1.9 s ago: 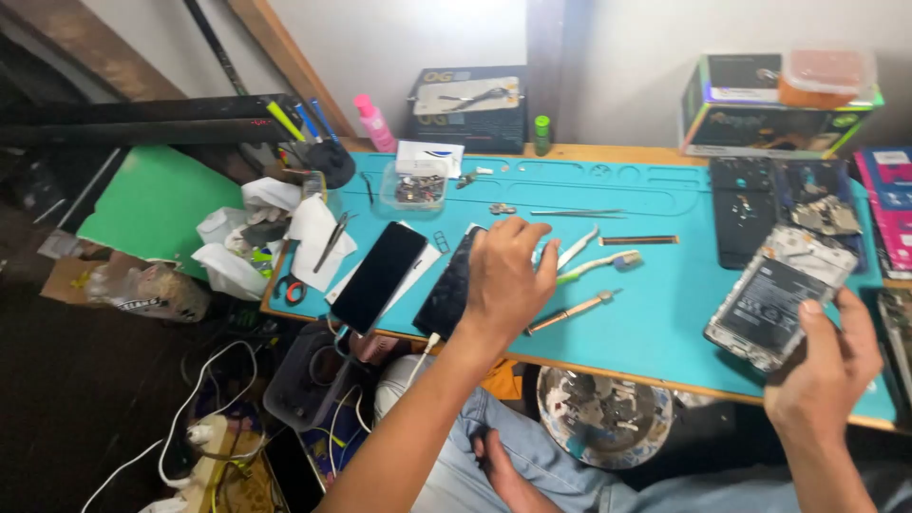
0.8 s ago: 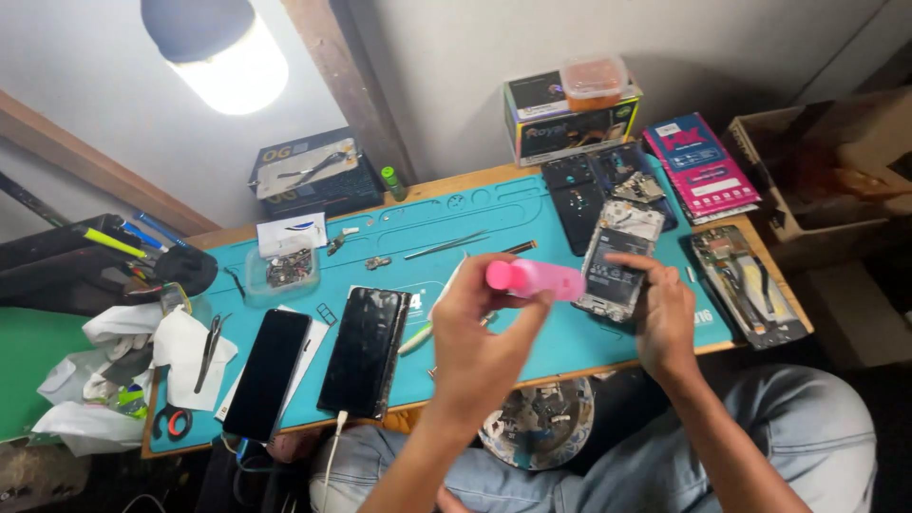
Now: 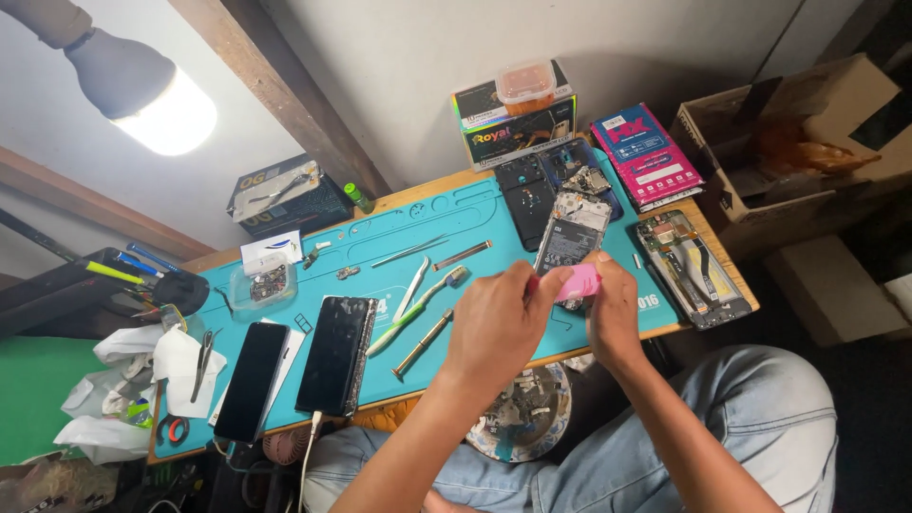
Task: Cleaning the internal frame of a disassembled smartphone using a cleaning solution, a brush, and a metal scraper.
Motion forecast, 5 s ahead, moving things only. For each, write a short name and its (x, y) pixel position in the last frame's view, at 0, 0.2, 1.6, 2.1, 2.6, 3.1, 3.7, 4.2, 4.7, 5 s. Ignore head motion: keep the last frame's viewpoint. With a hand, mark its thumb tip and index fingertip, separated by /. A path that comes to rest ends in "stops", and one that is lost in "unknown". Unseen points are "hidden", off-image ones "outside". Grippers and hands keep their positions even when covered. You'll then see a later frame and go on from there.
pink plastic bottle: (576, 282) (577, 280) (533, 274) (508, 300) (513, 300) (516, 299) (520, 299) (433, 259) (387, 222) (385, 226)
left hand: (563, 273)/(531, 307) (549, 280)/(508, 333) (555, 290)/(526, 255) (510, 316)/(510, 280) (510, 313)/(517, 280) (514, 313)/(525, 278) (515, 313)/(529, 277) (447, 266)/(420, 238) (399, 238)/(356, 210) (414, 311)/(411, 306)
right hand: (601, 255)/(576, 283) (609, 253)/(582, 279) (607, 256)/(601, 241) (580, 265)/(616, 223) (575, 263)/(611, 219) (576, 265)/(610, 223) (574, 263)/(607, 222) (574, 260)/(610, 213) (568, 256)/(607, 212) (570, 256)/(601, 222)

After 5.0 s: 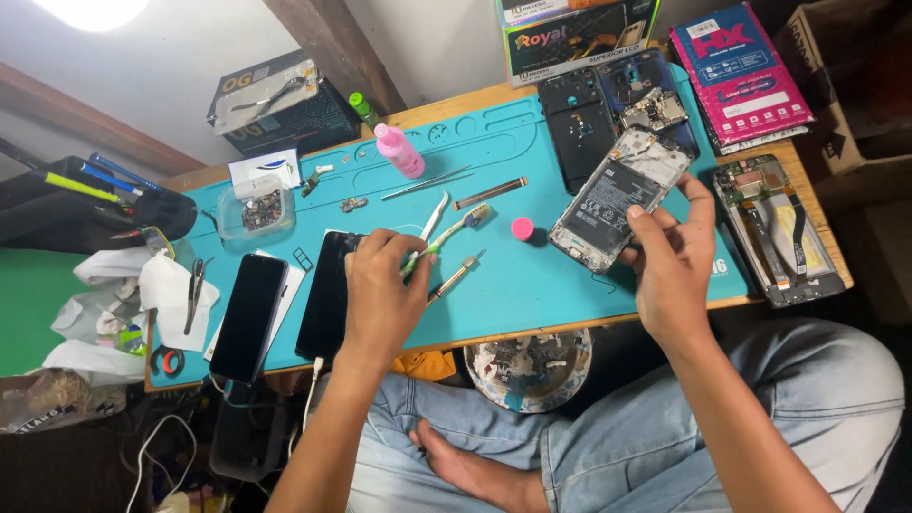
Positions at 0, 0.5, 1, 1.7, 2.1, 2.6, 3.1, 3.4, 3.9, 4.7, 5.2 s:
disassembled phone frame with battery: (618, 201) (595, 273) (585, 265) (583, 260) stops
green and white toothbrush: (437, 244) (468, 329) (481, 358) (517, 355) (529, 360) (511, 347) (501, 342) (514, 347) (520, 350) (506, 342) (489, 332)
left hand: (430, 259)/(427, 253) (457, 348)/(465, 339) (474, 370)/(484, 352) (505, 378)/(517, 352) (515, 384)/(529, 360) (498, 365)/(515, 352) (494, 361)/(504, 343) (500, 364)/(517, 349) (512, 372)/(523, 349) (499, 361)/(508, 343) (481, 348)/(492, 330)
right hand: (629, 209)/(673, 167) (614, 269)/(646, 266) (596, 265)/(640, 272) (595, 262)/(634, 270) (593, 260)/(632, 271) (599, 263)/(630, 262) (601, 265)/(631, 265) (598, 267)/(628, 264) (595, 261)/(634, 272) (602, 263)/(632, 260) (599, 264)/(629, 260)

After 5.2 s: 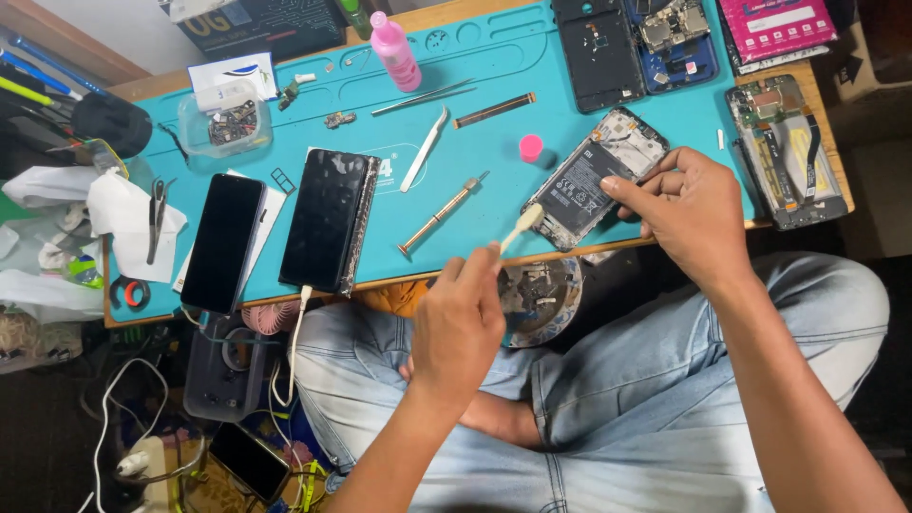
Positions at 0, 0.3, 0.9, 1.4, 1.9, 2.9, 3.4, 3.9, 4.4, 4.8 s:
green and white toothbrush: (497, 251) (517, 262) (430, 209) (428, 179) stops
flat metal scalpel scraper: (425, 148) (425, 148) (425, 148) (425, 136) (437, 139) (510, 255) (522, 258) (401, 145) (429, 148) (429, 148)
left hand: (486, 269)/(499, 251) (510, 281)/(519, 264) (427, 220)/(431, 208) (419, 146)/(411, 135) (426, 148)/(430, 152) (515, 254)/(515, 250) (532, 260)/(533, 253) (406, 147)/(407, 132) (267, 171)/(269, 158) (414, 112)/(414, 131)
right hand: (610, 184)/(640, 182) (609, 182)/(640, 182) (607, 182)/(643, 195) (608, 182)/(646, 195) (608, 183)/(648, 196) (610, 182)/(652, 190) (611, 181)/(654, 188) (611, 183)/(652, 195) (616, 182)/(658, 183) (613, 182)/(649, 191)

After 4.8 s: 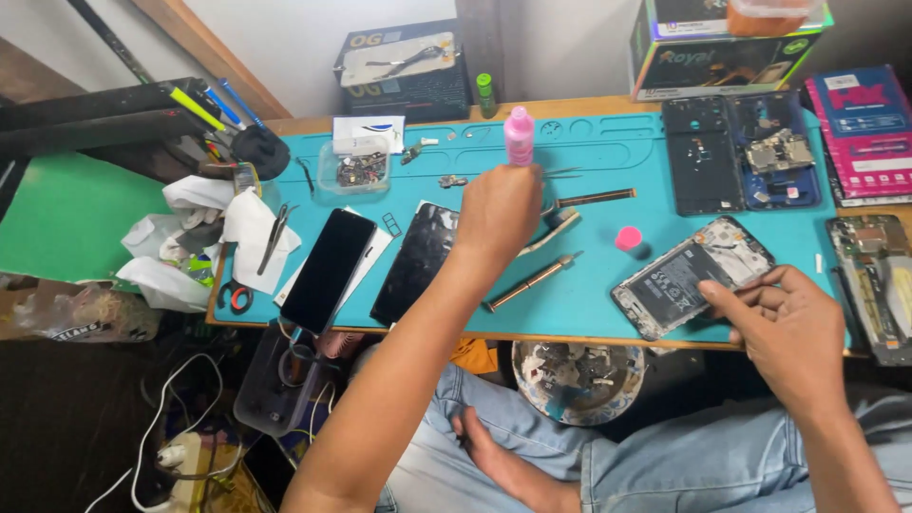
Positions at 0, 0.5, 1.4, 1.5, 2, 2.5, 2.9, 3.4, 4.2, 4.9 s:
long thin metal tweezers: (553, 174) (562, 195) (585, 245) (597, 303) (626, 321) (632, 325) (632, 324) (631, 315) (636, 322) (640, 329)
left hand: (522, 187)/(519, 204) (508, 186)/(532, 188) (571, 249)/(575, 251) (604, 305)/(592, 310) (621, 327)/(604, 336) (627, 334)/(612, 340) (626, 331)/(609, 341) (623, 320)/(605, 333) (592, 336)/(609, 329) (633, 338)/(618, 341)

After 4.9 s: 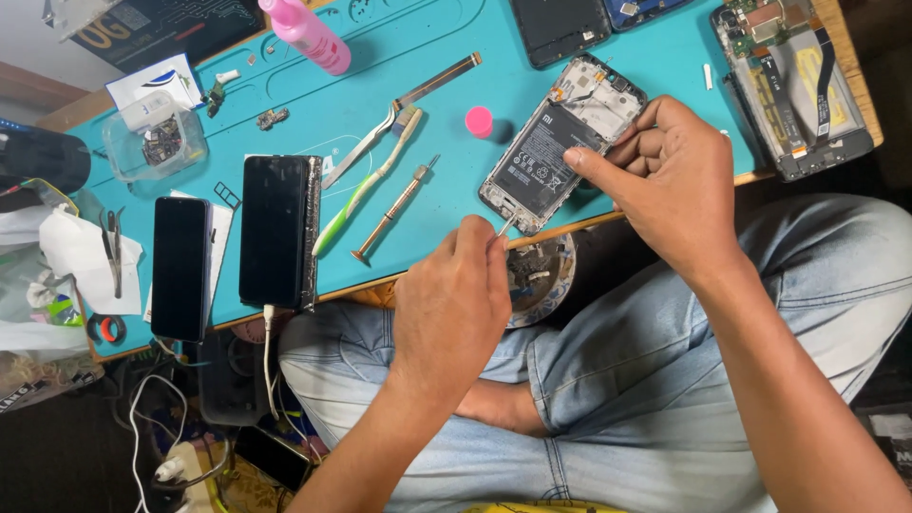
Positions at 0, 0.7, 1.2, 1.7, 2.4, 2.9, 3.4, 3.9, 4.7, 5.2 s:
long thin metal tweezers: (502, 232) (502, 232) (500, 231) (504, 243) (503, 250) (499, 246) (499, 248) (500, 249) (497, 253) (486, 257)
left hand: (502, 243)/(487, 252) (504, 242)/(484, 256) (500, 241)/(481, 253) (503, 256)/(493, 259) (504, 260)/(498, 271) (497, 256)/(490, 281) (502, 252)/(492, 270) (507, 254)/(496, 264) (502, 249)/(501, 249) (501, 249)/(491, 252)

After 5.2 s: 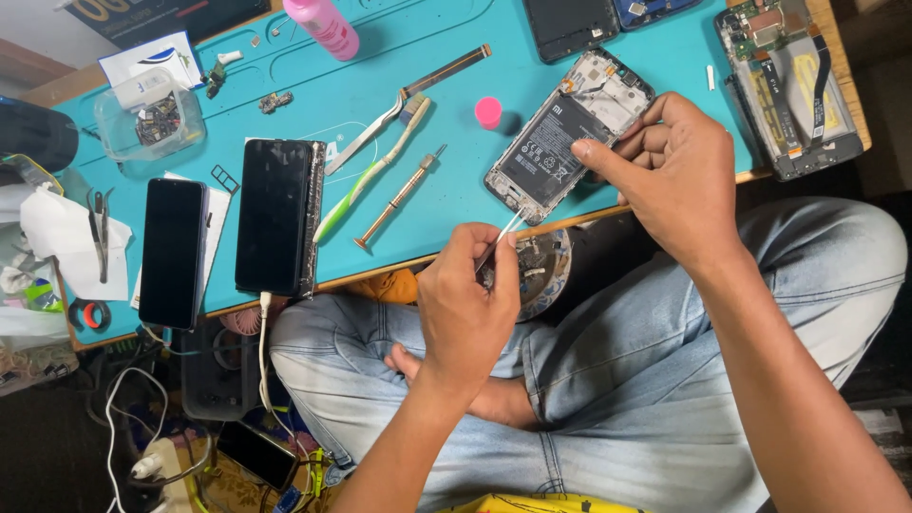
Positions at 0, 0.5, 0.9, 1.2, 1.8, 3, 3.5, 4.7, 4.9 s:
long thin metal tweezers: (493, 247) (498, 251) (506, 251) (495, 254) (493, 255) (496, 276) (475, 262) (478, 200) (486, 193)
left hand: (508, 239)/(497, 242) (512, 240)/(508, 250) (510, 244)/(508, 254) (507, 242)/(502, 256) (505, 245)/(498, 257) (491, 271)/(501, 261) (474, 254)/(500, 249) (475, 201)/(471, 206) (484, 198)/(476, 203)

